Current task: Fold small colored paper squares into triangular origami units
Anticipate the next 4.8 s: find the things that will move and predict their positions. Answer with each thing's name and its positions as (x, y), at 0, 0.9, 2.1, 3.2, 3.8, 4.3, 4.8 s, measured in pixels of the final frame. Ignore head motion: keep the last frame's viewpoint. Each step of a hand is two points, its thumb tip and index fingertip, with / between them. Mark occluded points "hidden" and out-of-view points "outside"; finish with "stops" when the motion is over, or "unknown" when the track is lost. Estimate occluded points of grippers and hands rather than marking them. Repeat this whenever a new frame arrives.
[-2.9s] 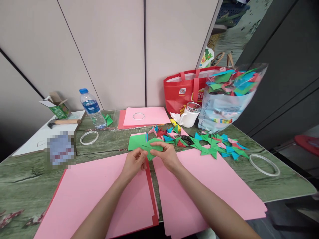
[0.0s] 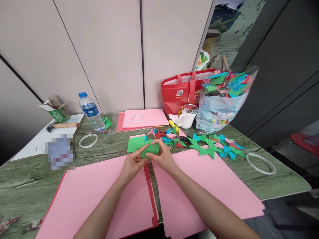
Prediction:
green origami paper: (150, 149) (147, 147) (144, 153) (144, 151) (145, 148) stops
left hand: (150, 159)/(149, 145) (148, 158)/(145, 142) (142, 152)/(142, 145) (143, 154)/(141, 144) (142, 152)/(143, 143) (145, 155)/(143, 144) (139, 149)/(143, 143)
right hand: (148, 154)/(150, 144) (153, 151)/(150, 147) (150, 152)/(147, 150) (145, 167)/(144, 159) (147, 153)/(150, 154) (148, 153)/(150, 151) (147, 154)/(151, 150)

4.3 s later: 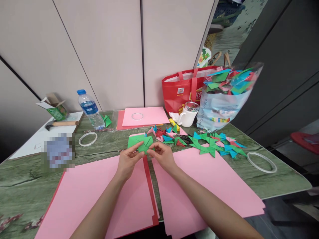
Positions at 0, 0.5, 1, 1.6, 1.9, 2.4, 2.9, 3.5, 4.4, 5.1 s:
green origami paper: (146, 145) (145, 145) (146, 145) (147, 145) (147, 145) (146, 146) (145, 147) (146, 149) (149, 150) (150, 155)
left hand: (145, 153)/(143, 142) (139, 147)/(143, 142) (146, 154)/(143, 142) (146, 153)/(143, 141) (147, 154)/(143, 141) (145, 151)/(143, 142) (145, 150)/(142, 148) (148, 153)/(142, 157) (155, 158)/(151, 163) (150, 154)/(149, 166)

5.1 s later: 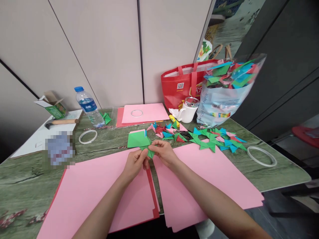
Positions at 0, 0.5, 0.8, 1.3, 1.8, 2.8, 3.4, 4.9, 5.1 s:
green origami paper: (150, 151) (148, 150) (147, 147) (149, 144) (148, 142) (148, 142) (147, 142) (149, 153) (149, 152)
left hand: (149, 150)/(149, 162) (144, 148)/(145, 163) (152, 152)/(149, 167) (152, 153)/(148, 140) (150, 152)/(145, 138) (149, 151)/(146, 140) (148, 151)/(143, 137) (146, 149)/(146, 151) (146, 148)/(145, 149)
right hand: (149, 147)/(152, 146) (149, 148)/(151, 147) (149, 147)/(151, 147) (149, 145)/(151, 145) (149, 147)/(152, 140) (150, 147)/(153, 138) (152, 146)/(152, 140) (150, 144)/(150, 146) (150, 145)/(149, 146)

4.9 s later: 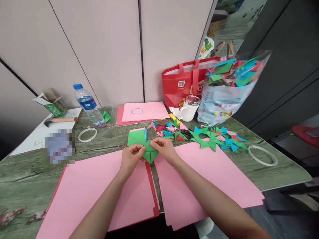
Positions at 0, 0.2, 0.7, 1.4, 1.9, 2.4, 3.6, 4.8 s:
green origami paper: (150, 152) (149, 151) (147, 141) (146, 140) (146, 139) (146, 139) (146, 140) (146, 144)
left hand: (147, 147)/(146, 150) (146, 147)/(145, 148) (144, 146)/(146, 142) (144, 149)/(145, 145) (146, 148)/(144, 147) (145, 148)/(143, 144) (145, 147)/(141, 143) (148, 150)/(146, 146)
right hand: (150, 143)/(150, 145) (150, 144)/(149, 145) (153, 142)/(151, 141) (149, 148)/(148, 144) (149, 146)/(150, 147) (148, 147)/(154, 143) (147, 147)/(148, 142) (148, 152)/(149, 143)

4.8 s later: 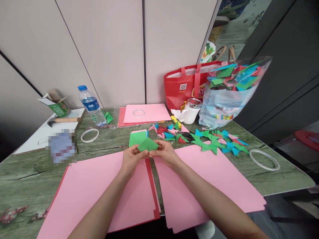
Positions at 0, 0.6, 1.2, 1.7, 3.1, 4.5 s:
left hand: (149, 151)/(147, 147) (148, 149)/(146, 147) (144, 146)/(143, 144) (147, 146)/(151, 150) (150, 150)/(150, 152) (149, 150)/(148, 152)
right hand: (150, 153)/(150, 144) (150, 150)/(150, 144) (147, 155)/(148, 151) (149, 149)/(151, 145) (150, 148)/(148, 145) (150, 148)/(153, 148)

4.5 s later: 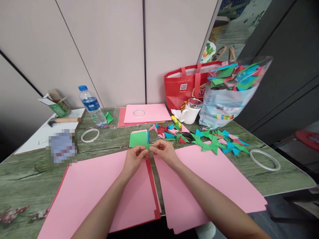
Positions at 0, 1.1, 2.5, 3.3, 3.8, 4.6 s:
green paper square: (138, 139) (138, 139) (138, 137) (151, 140) (147, 142) (147, 146)
left hand: (150, 150)/(148, 152) (150, 151)/(146, 155) (130, 143)/(133, 139) (142, 147)/(146, 147) (144, 147)/(135, 131) (144, 146)/(144, 143)
right hand: (150, 148)/(153, 148) (149, 147)/(151, 152) (151, 150)/(148, 143) (150, 150)/(154, 131) (149, 150)/(151, 145) (151, 147)/(153, 143)

